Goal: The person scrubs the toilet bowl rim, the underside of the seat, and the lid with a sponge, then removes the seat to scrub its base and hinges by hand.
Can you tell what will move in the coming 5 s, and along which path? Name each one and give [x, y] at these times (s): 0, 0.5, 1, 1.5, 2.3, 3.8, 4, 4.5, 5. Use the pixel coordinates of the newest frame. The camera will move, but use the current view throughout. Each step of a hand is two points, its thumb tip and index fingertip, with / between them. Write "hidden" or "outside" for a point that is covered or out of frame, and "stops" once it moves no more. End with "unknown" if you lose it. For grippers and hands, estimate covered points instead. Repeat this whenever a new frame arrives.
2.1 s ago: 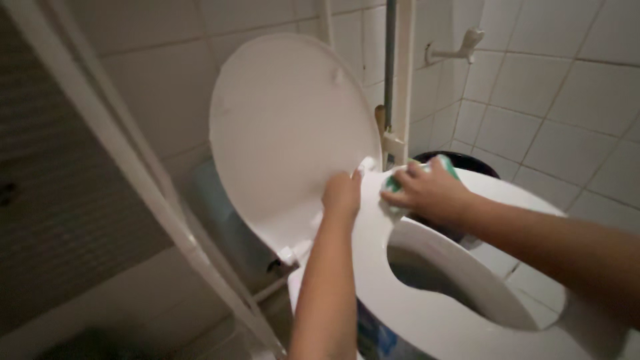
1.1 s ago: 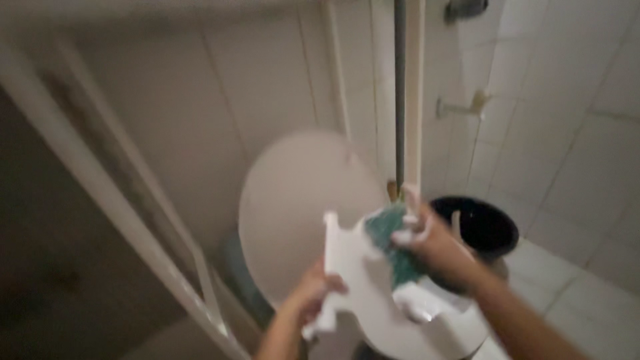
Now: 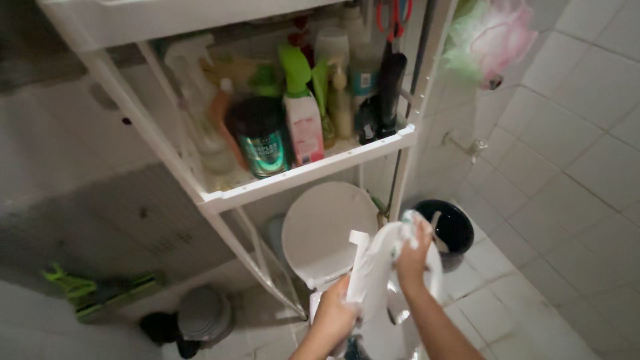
white toilet seat: [392, 285] [383, 283] [367, 286] [361, 276] [372, 267] [389, 281] [396, 283] [396, 272] [399, 271]
green soapy sponge: [408, 232] [390, 232] [376, 237] [431, 209] [495, 190] [393, 217] [428, 213] [415, 206] [420, 205]
left hand: [356, 308]/[360, 271] [336, 288]/[349, 262] [319, 278]/[339, 254] [290, 295]/[308, 279] [349, 260]/[368, 249] [366, 269]/[374, 264] [365, 282]/[381, 264] [347, 310]/[364, 270] [344, 311]/[359, 272]
right hand: [406, 232]/[414, 215] [386, 239]/[403, 220] [371, 249]/[387, 230] [423, 204]/[438, 192] [487, 188]/[485, 174] [382, 219]/[381, 210] [422, 214]/[419, 214] [407, 210]/[413, 195] [417, 208]/[419, 193]

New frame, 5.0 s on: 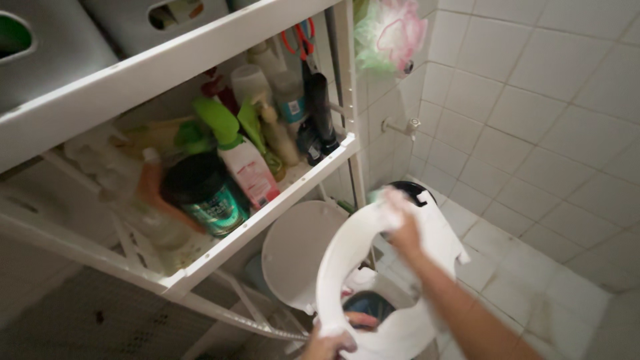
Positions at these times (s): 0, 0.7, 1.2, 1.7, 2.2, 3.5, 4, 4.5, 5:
white toilet seat: [385, 280] [389, 282] [370, 271] [363, 281] [385, 286] [384, 296] [374, 270] [383, 274] [384, 261]
green soapy sponge: [385, 207] [376, 254] [398, 275] [387, 258] [394, 208] [378, 238] [429, 211] [367, 245] [389, 208]
left hand: [345, 342]/[348, 294] [343, 298]/[355, 293] [305, 276]/[327, 279] [293, 266]/[329, 281] [327, 256]/[342, 265] [332, 280]/[349, 288] [309, 275]/[321, 272] [356, 273]/[361, 268] [356, 277]/[361, 277]
right hand: [383, 211]/[380, 195] [384, 259]/[382, 231] [400, 301]/[390, 273] [383, 267]/[373, 260] [383, 226]/[397, 200] [375, 246]/[372, 233] [429, 208]/[428, 193] [371, 232]/[375, 213] [379, 209]/[389, 195]

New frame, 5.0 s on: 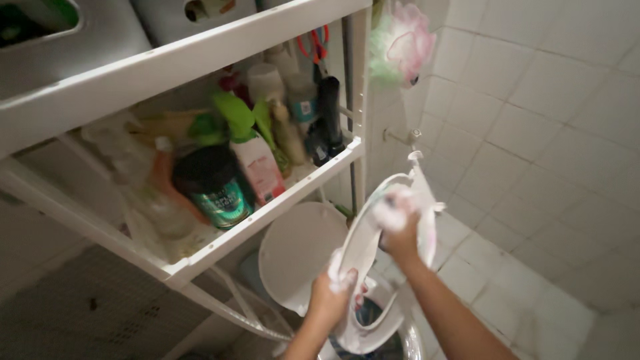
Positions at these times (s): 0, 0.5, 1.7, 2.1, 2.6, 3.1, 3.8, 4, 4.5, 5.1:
white toilet seat: [383, 260] [379, 263] [371, 284] [374, 284] [374, 281] [370, 284] [396, 271] [396, 274] [382, 262] [379, 265]
green soapy sponge: [390, 210] [393, 212] [377, 226] [368, 232] [382, 221] [369, 214] [421, 206] [388, 218] [405, 186] [408, 193]
left hand: [356, 274]/[360, 274] [348, 284]/[353, 282] [369, 257]/[367, 245] [358, 243]/[360, 236] [358, 247]/[360, 243] [360, 247]/[361, 240] [378, 235]/[374, 227] [375, 230]/[374, 230] [369, 246]/[365, 243] [364, 247]/[362, 242]
right hand: [380, 210]/[391, 197] [383, 228]/[388, 206] [375, 234]/[373, 219] [364, 241]/[356, 229] [376, 228]/[366, 220] [385, 234]/[354, 227] [426, 198]/[430, 189] [386, 214]/[388, 199] [404, 196]/[400, 180] [411, 185]/[407, 174]

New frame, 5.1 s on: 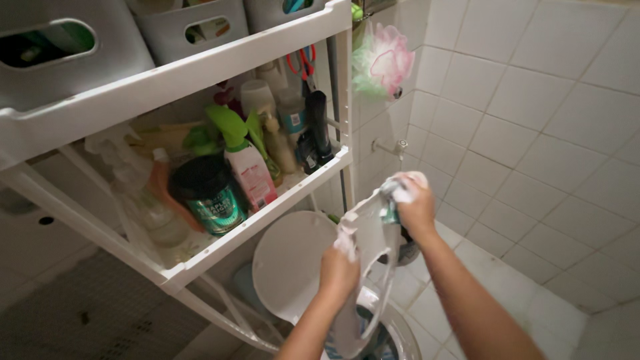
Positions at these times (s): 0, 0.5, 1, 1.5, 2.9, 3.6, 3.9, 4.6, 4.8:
white toilet seat: [370, 268] [379, 262] [384, 269] [376, 266] [385, 272] [380, 266] [359, 252] [383, 242] [380, 265]
green soapy sponge: [395, 198] [411, 198] [392, 209] [418, 215] [376, 224] [386, 208] [442, 234] [380, 253] [382, 240]
left hand: [355, 251]/[353, 246] [366, 265]/[367, 257] [355, 263]/[351, 253] [305, 273]/[310, 263] [332, 280]/[336, 283] [323, 282]/[327, 285] [300, 281]/[301, 278] [317, 254]/[325, 246] [335, 256]/[334, 248]
right hand: [398, 191]/[393, 180] [413, 191]/[419, 177] [392, 212]/[392, 198] [420, 213]/[423, 200] [371, 223]/[376, 208] [384, 208]/[387, 192] [440, 236]/[447, 229] [380, 268]/[382, 252] [385, 243]/[387, 221]

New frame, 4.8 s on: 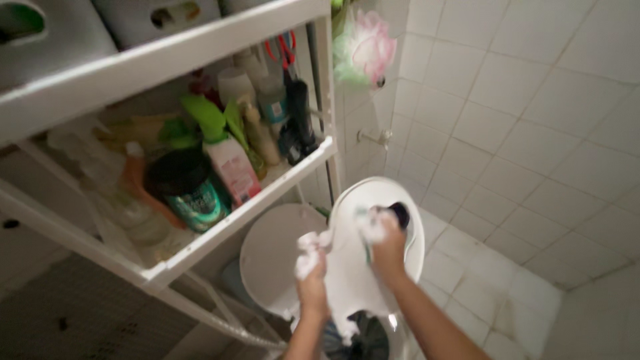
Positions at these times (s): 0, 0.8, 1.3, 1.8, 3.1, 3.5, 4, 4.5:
white toilet seat: [368, 255] [384, 242] [390, 247] [385, 250] [374, 225] [345, 237] [347, 247] [361, 249]
green soapy sponge: [369, 230] [380, 240] [395, 217] [395, 200] [378, 227] [416, 223] [392, 207] [396, 208]
left hand: [323, 249]/[322, 241] [357, 329]/[362, 283] [375, 268]/[372, 268] [368, 267]/[367, 261] [350, 252]/[349, 235] [370, 256]/[370, 238] [376, 269]/[377, 246] [377, 282]/[378, 251]
right hand: [372, 234]/[374, 211] [374, 228]/[377, 214] [404, 208]/[400, 205] [399, 182]/[400, 177] [383, 205]/[381, 198] [423, 205]/[419, 197] [385, 199]/[376, 194] [387, 195]/[373, 189]

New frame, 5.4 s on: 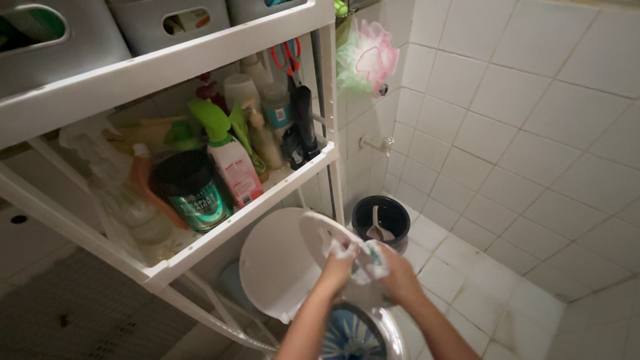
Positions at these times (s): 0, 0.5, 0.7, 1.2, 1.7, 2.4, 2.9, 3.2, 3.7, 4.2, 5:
white toilet seat: [345, 260] [375, 273] [372, 272] [374, 289] [366, 266] [377, 244] [384, 248] [380, 239] [385, 269] [377, 240] [381, 256]
green soapy sponge: [372, 260] [424, 234] [438, 226] [363, 254] [384, 240] [379, 228] [408, 200] [362, 250] [435, 212] [459, 186] [404, 168]
left hand: [353, 245]/[351, 245] [353, 265]/[347, 252] [360, 263]/[349, 252] [359, 269]/[360, 257] [365, 273]/[366, 264] [368, 276]/[369, 269] [358, 286]/[365, 282] [353, 282]/[360, 278] [358, 298]/[362, 296] [334, 295]/[341, 284] [369, 250]/[374, 238]
right hand: [368, 267]/[372, 241] [411, 248]/[404, 217] [430, 209]/[428, 197] [358, 269]/[361, 242] [381, 240]/[379, 232] [380, 236]/[374, 225] [410, 200]/[398, 194] [358, 254]/[362, 237] [435, 206]/[446, 196] [446, 184]/[461, 178] [400, 186]/[401, 174]

